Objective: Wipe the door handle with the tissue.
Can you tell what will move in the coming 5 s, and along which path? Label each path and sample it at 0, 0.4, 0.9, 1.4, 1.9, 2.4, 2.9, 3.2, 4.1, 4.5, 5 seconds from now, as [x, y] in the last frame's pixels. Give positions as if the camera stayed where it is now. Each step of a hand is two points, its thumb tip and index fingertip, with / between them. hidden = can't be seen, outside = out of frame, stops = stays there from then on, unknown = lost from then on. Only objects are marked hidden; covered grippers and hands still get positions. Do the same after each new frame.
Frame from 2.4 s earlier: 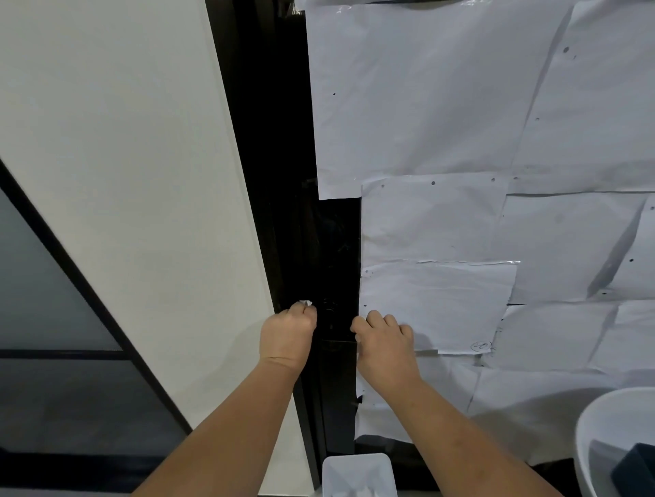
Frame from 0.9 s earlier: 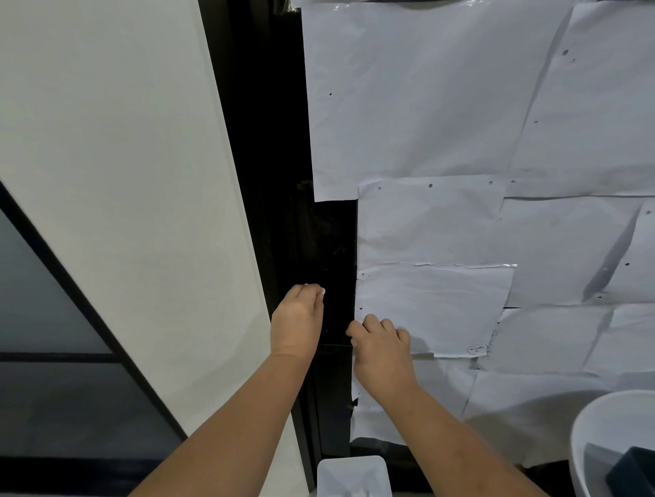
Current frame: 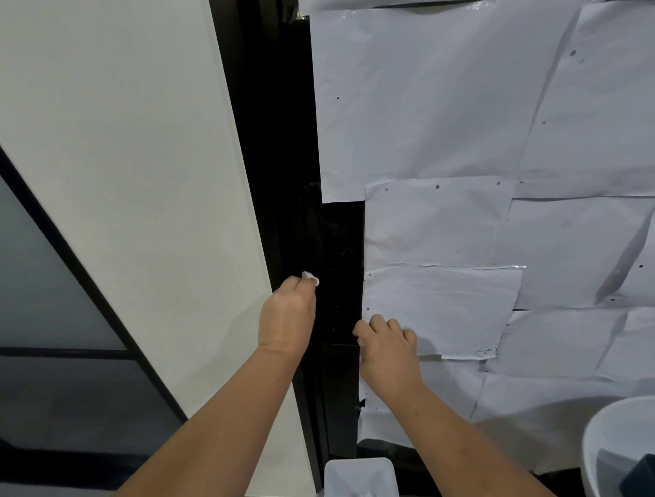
small white tissue: [310, 278] hidden hidden hidden [316, 327] [320, 336] [349, 324] [317, 320] [318, 315] [319, 313] [322, 320]
left hand: [308, 298]/[310, 288] [303, 339]/[311, 322] [302, 347]/[311, 341] [310, 331]/[315, 329] [311, 328]/[312, 327] [329, 345]/[326, 323] [337, 334]/[344, 325] [325, 333]/[325, 320] [325, 315]/[329, 324] [319, 315]/[320, 318] [325, 321]/[322, 322]
right hand: [370, 346]/[355, 331] [372, 350]/[357, 334] [379, 360]/[358, 336] [379, 360]/[358, 335] [378, 362]/[358, 336] [379, 360]/[357, 334] [381, 361]/[358, 336] [381, 360]/[357, 334] [379, 356]/[357, 331] [356, 341]/[357, 336] [362, 338]/[359, 334]

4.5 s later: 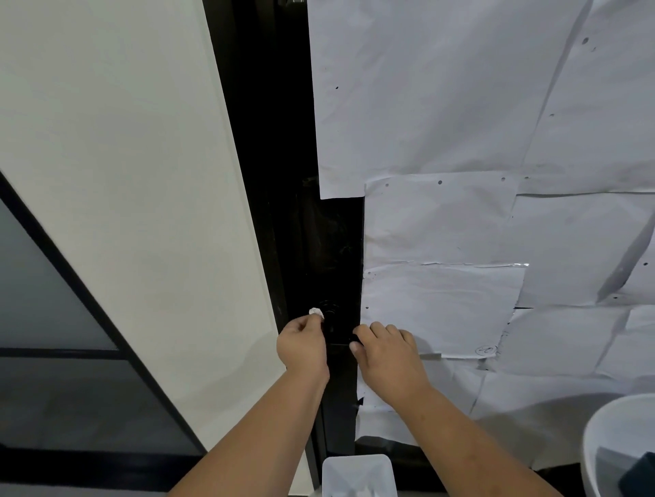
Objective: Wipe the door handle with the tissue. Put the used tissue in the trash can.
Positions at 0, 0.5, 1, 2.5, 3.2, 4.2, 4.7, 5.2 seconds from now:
small white tissue: [316, 313] [320, 320] [317, 309] [344, 337] [352, 339] [363, 373] [358, 449] [359, 489]
left hand: [316, 315]/[318, 318] [323, 321]/[319, 322] [318, 303]/[319, 313] [339, 338]/[344, 326] [350, 347]/[333, 323] [342, 368]/[351, 363] [338, 443]/[346, 437] [342, 489]/[351, 490]
right hand: [355, 341]/[356, 336] [360, 339]/[357, 333] [360, 340]/[357, 335] [351, 335]/[358, 328] [369, 333]/[361, 331] [387, 369]/[385, 372] [386, 456]/[370, 448] [379, 491]/[368, 484]

